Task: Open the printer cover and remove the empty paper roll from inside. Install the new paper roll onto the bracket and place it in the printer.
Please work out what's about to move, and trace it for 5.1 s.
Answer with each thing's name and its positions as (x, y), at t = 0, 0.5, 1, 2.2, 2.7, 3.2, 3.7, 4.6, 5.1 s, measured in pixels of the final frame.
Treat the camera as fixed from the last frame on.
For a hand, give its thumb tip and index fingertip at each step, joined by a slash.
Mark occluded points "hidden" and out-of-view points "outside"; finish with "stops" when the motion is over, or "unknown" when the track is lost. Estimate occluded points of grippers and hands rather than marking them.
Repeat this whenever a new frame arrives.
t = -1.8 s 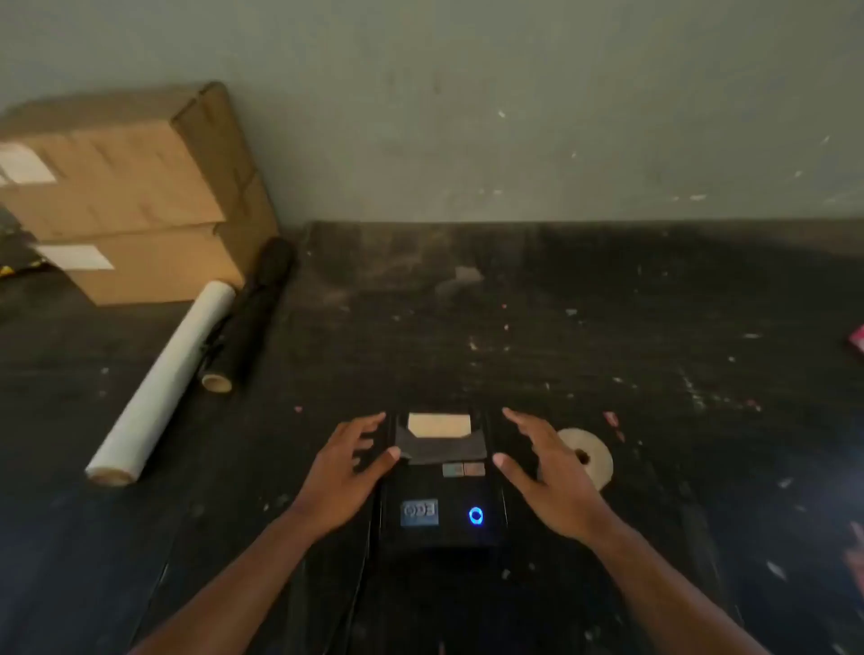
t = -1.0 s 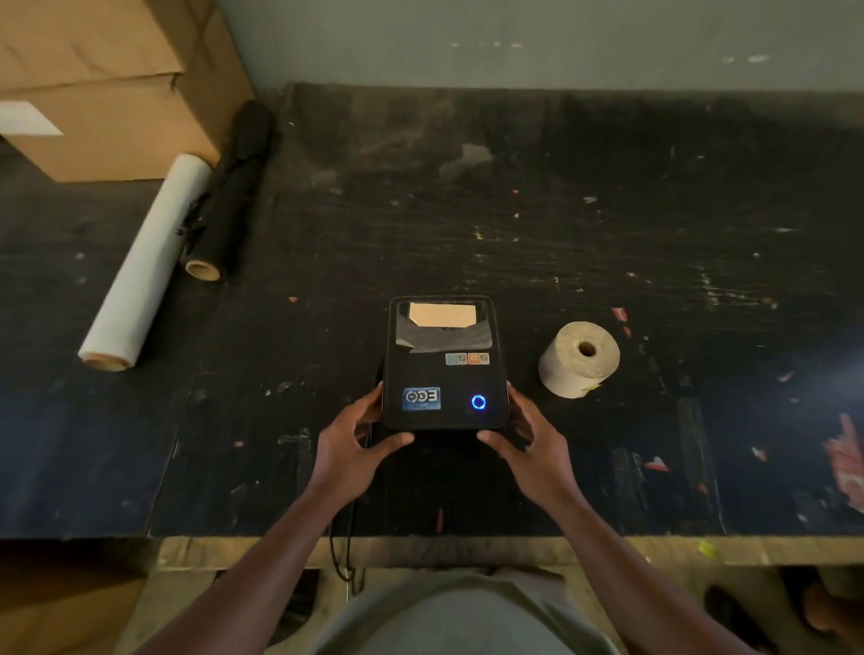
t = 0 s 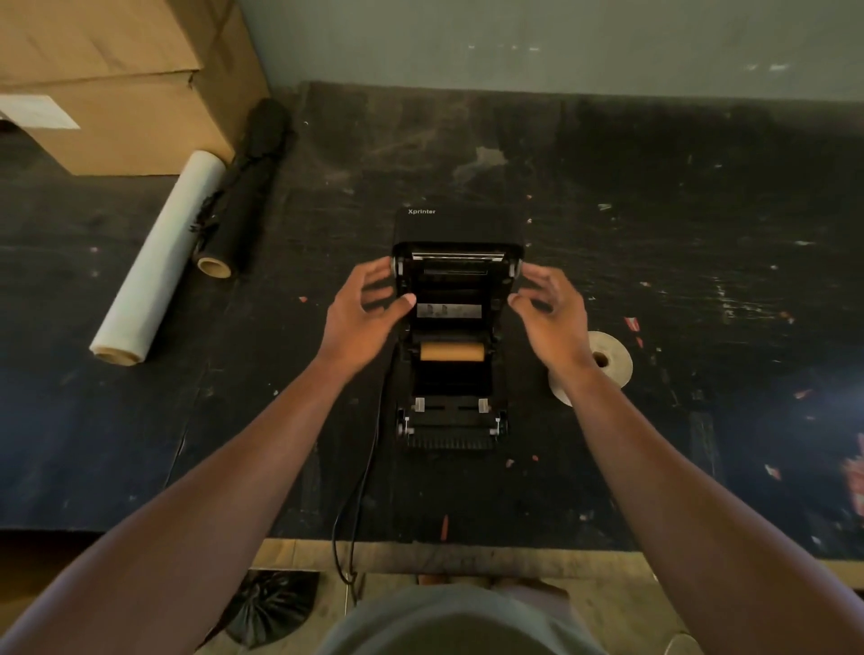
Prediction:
empty brown cardboard core: (452, 351) (450, 349) (476, 373) (671, 482) (668, 482) (660, 485) (617, 466) stops
white paper roll: (603, 365) (603, 365) (603, 365) (603, 365) (603, 365) (604, 362) (597, 370) (575, 386) (545, 369)
black plastic roll spindle: hidden (405, 349) (431, 367) (570, 408) (577, 463) (570, 459) stops
black plastic spindle end plate: hidden (487, 347) (518, 376) hidden hidden hidden hidden hidden hidden
small yellow-green tape piece: hidden hidden hidden (607, 398) (607, 398) (606, 392) (606, 387) (620, 419) (607, 468)
left hand: (411, 298)/(389, 259) (412, 359)/(413, 338) (437, 368)/(437, 360) (548, 382)/(541, 375) (572, 435)/(558, 430) (621, 398)/(594, 355) (611, 372)/(583, 354) (575, 374)/(545, 372) (523, 352)/(517, 366)
right hand: (511, 295)/(524, 265) (485, 362)/(482, 338) (516, 382)/(508, 371) (685, 504)/(674, 491) (681, 505)/(677, 494) (671, 505)/(673, 495) (613, 487)/(629, 469) (631, 425)/(638, 426) (620, 466)/(628, 461)

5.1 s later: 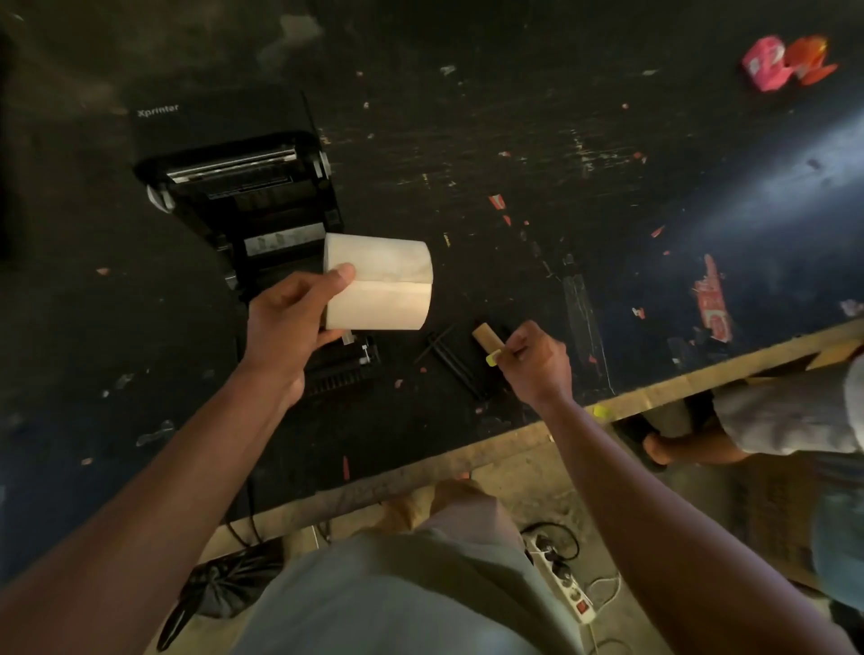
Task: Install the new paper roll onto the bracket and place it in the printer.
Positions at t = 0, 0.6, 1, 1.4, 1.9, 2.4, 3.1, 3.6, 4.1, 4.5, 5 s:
white paper roll: (378, 282) (327, 315) (308, 306) (334, 311) (350, 304) (389, 302) (588, 266) (628, 303) (626, 319) (596, 297) (493, 296)
black plastic roll spindle: (455, 363) (457, 356) (444, 278) (446, 282) (445, 286) (448, 301) (530, 249) (569, 287) (571, 302) (543, 276) (470, 274)
black plastic spindle end plate: hidden hidden hidden hidden hidden hidden hidden (508, 293) (513, 293) (518, 262) (440, 288)
left hand: (346, 269)/(344, 289) (274, 315)/(291, 302) (247, 309)/(276, 300) (274, 314)/(297, 303) (303, 300)/(308, 294) (345, 293)/(346, 294) (497, 279)/(490, 277) (508, 303)/(513, 287) (522, 299)/(517, 281) (515, 251)/(527, 247) (427, 285)/(439, 260)
right hand: (503, 353)/(509, 346) (450, 322)/(433, 316) (487, 256)/(491, 237) (491, 268)/(495, 249) (473, 279)/(484, 258) (457, 305)/(451, 296) (627, 264)/(621, 278) (667, 306)/(665, 316) (665, 320)/(659, 330) (636, 298)/(628, 308) (530, 283)/(530, 301)

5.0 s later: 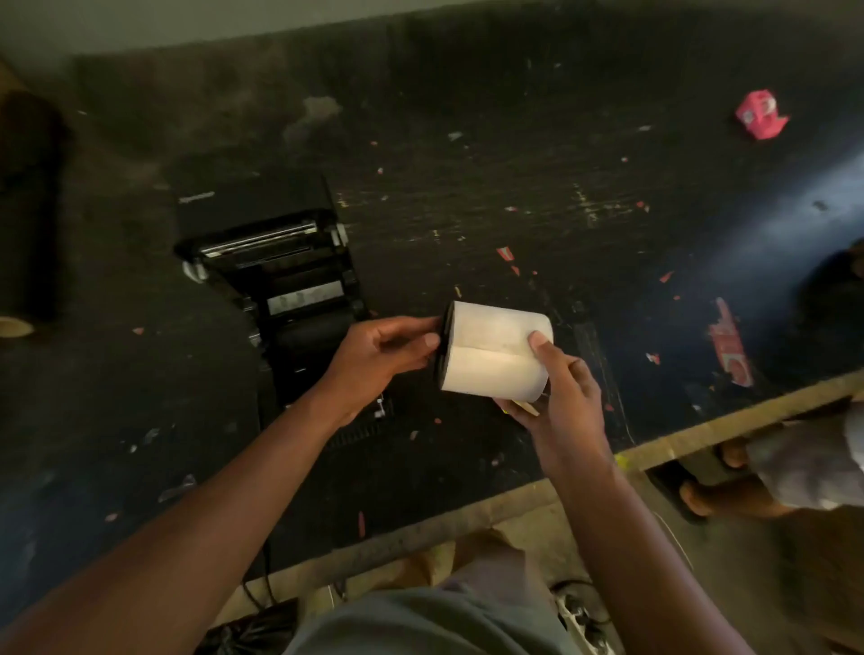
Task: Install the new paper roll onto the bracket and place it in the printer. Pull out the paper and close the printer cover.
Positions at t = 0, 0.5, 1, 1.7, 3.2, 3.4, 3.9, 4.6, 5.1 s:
white paper roll: (495, 351) (339, 359) (257, 391) (317, 339) (314, 343) stops
black plastic roll spindle: (473, 330) (381, 334) (299, 364) hidden hidden hidden hidden hidden hidden
left hand: (431, 342)/(442, 318) (283, 382)/(299, 364) (212, 438)/(212, 408) (281, 369)/(256, 348) (279, 380)/(277, 382) (283, 382)/(281, 385) (292, 392)/(282, 395) (279, 392)/(251, 387) (324, 450)/(316, 402)
right hand: (531, 339)/(533, 354) (346, 350)/(379, 326) (266, 391)/(294, 351) (333, 347)/(348, 317) (340, 362)/(343, 358) (342, 363)/(344, 360) (354, 376)/(356, 373) (321, 442)/(324, 406) (327, 439)/(319, 412)

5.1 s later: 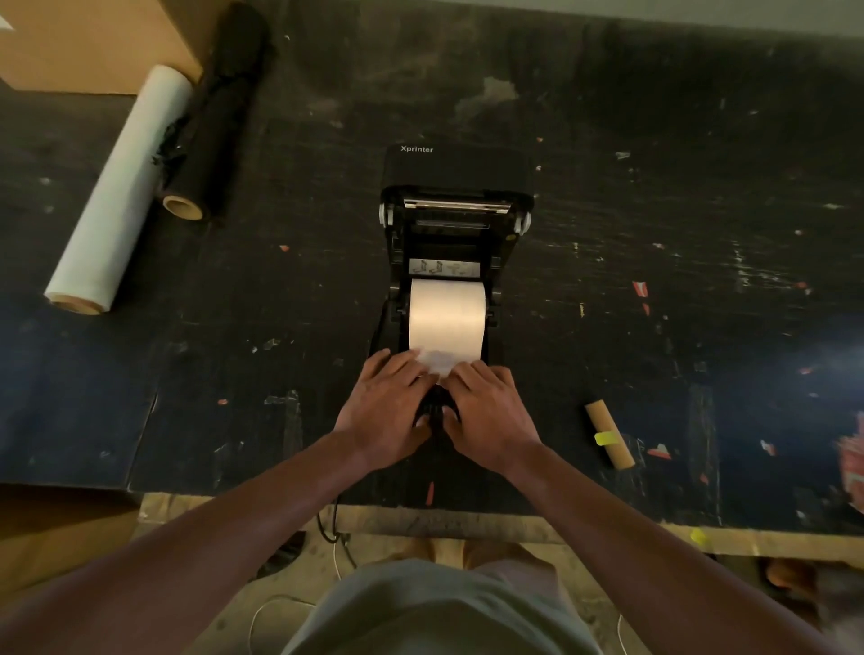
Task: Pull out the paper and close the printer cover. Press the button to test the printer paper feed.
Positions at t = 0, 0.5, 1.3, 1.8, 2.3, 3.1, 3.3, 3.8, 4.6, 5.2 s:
black label printer with hinged cover: (451, 254) (451, 254) (451, 254) (453, 246) (449, 320) (445, 341) stops
left hand: (437, 416)/(439, 369) (428, 411)/(436, 383) (419, 462)/(423, 443) (394, 150)/(379, 142) (384, 358)/(374, 317) (384, 403)/(370, 355) stops
right hand: (443, 407)/(439, 379) (455, 406)/(450, 395) (465, 472)/(460, 450) (516, 145)/(509, 175) (515, 358)/(526, 327) (500, 410)/(518, 372) stops

